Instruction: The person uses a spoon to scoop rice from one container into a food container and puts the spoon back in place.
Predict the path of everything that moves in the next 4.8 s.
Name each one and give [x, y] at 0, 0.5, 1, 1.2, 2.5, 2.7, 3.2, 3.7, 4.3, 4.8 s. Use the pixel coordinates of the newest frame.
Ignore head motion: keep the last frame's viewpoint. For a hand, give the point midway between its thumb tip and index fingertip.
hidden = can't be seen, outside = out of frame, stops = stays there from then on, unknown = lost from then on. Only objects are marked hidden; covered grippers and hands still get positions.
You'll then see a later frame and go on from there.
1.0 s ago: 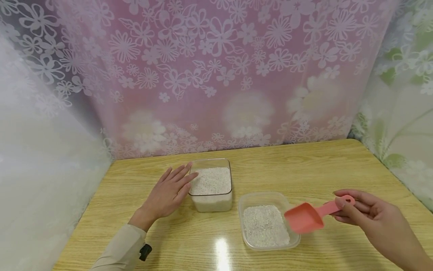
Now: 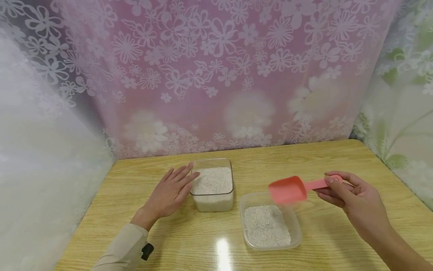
pink plastic scoop: [298, 188] [264, 169] [235, 172] [230, 175] [213, 182] [213, 181] [222, 178] [229, 175] [243, 173] [268, 183]
right hand: [329, 178] [292, 160] [260, 160] [251, 162] [233, 170] [235, 170] [247, 169] [255, 167] [269, 165] [295, 176]

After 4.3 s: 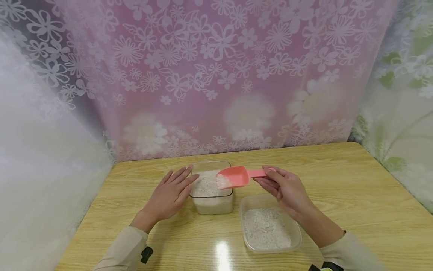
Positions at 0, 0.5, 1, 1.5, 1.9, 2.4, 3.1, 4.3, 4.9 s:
pink plastic scoop: [242, 175] [267, 186] [297, 202] [305, 206] [305, 207] [305, 209] [301, 209] [285, 214] [283, 210]
right hand: [268, 167] [294, 179] [326, 196] [335, 197] [335, 197] [334, 197] [329, 197] [309, 199] [307, 199]

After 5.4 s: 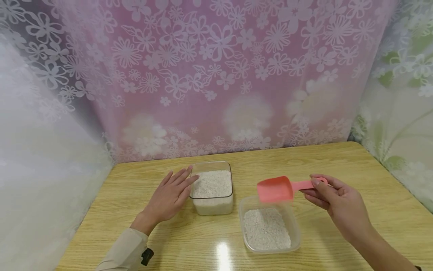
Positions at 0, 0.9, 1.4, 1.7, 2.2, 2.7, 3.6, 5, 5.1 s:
pink plastic scoop: [286, 188] [243, 169] [230, 172] [225, 176] [220, 182] [215, 184] [216, 183] [256, 179] [262, 181]
right hand: [315, 179] [269, 160] [252, 159] [243, 163] [237, 169] [233, 172] [239, 171] [282, 172] [288, 174]

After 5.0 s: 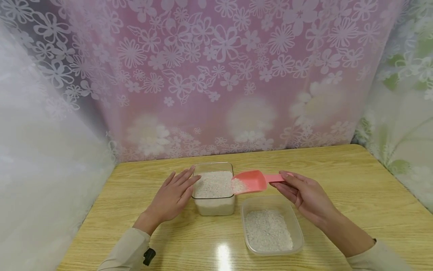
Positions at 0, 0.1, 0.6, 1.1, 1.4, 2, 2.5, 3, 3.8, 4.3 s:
pink plastic scoop: [259, 180] [265, 182] [280, 199] [281, 215] [279, 218] [278, 220] [284, 218] [290, 216] [296, 213] [294, 197]
right hand: [285, 174] [291, 176] [307, 192] [307, 203] [302, 205] [302, 205] [306, 202] [311, 198] [317, 198] [318, 182]

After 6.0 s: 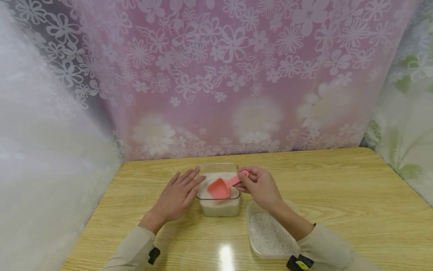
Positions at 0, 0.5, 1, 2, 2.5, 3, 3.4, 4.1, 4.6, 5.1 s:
pink plastic scoop: [225, 186] [222, 187] [225, 185] [245, 178] [278, 187] [285, 205] [281, 208] [289, 207] [295, 204] [300, 204]
right hand: [242, 173] [239, 176] [248, 174] [271, 171] [306, 182] [312, 196] [306, 196] [313, 192] [317, 190] [320, 189]

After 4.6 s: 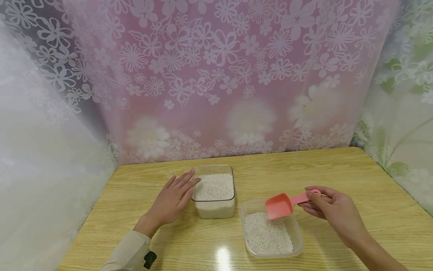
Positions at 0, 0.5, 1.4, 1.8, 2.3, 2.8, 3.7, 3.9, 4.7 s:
pink plastic scoop: [288, 203] [292, 203] [257, 173] [232, 180] [223, 185] [216, 187] [226, 181] [229, 180] [266, 182]
right hand: [308, 189] [311, 188] [285, 165] [253, 166] [238, 172] [235, 174] [251, 171] [254, 171] [293, 175]

